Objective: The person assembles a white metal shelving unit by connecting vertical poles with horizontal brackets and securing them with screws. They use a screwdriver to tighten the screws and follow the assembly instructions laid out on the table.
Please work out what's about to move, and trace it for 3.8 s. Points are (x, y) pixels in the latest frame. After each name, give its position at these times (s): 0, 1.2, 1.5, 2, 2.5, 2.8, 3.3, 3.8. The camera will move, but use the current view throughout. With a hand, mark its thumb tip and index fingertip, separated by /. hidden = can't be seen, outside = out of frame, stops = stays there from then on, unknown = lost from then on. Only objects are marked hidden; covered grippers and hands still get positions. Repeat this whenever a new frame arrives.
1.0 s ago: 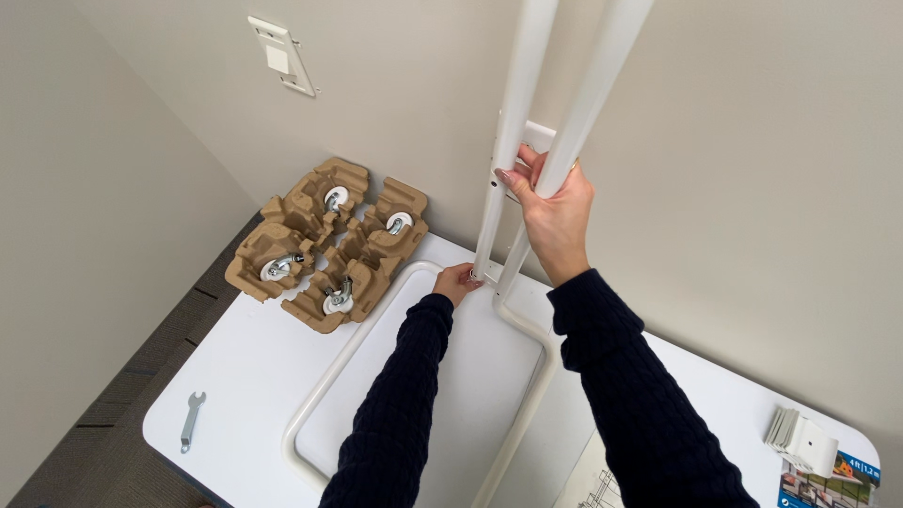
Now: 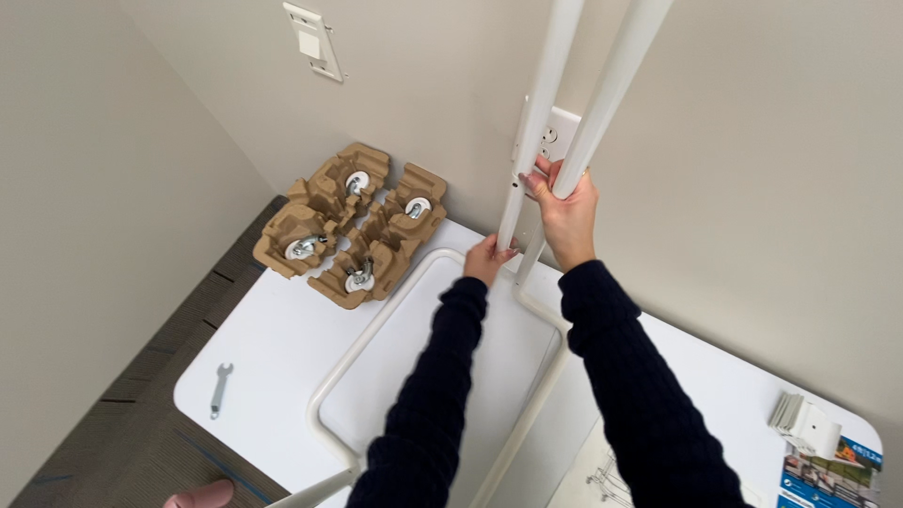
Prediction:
white metal tube frame: (522, 268) outside (355, 495) (374, 437) (407, 423) (420, 468) outside (404, 447)
left hand: (518, 256)/(509, 238) outside/(189, 506) outside/(193, 496) outside/(239, 467) outside/(250, 487) (244, 454)/(239, 391) (187, 379)/(185, 308) (229, 313)/(216, 268)
right hand: (527, 177)/(549, 184) outside/(318, 499) outside/(351, 461) (507, 212)/(601, 168) (563, 220)/(578, 206) (642, 313)/(674, 296) (582, 487)/(616, 485) outside

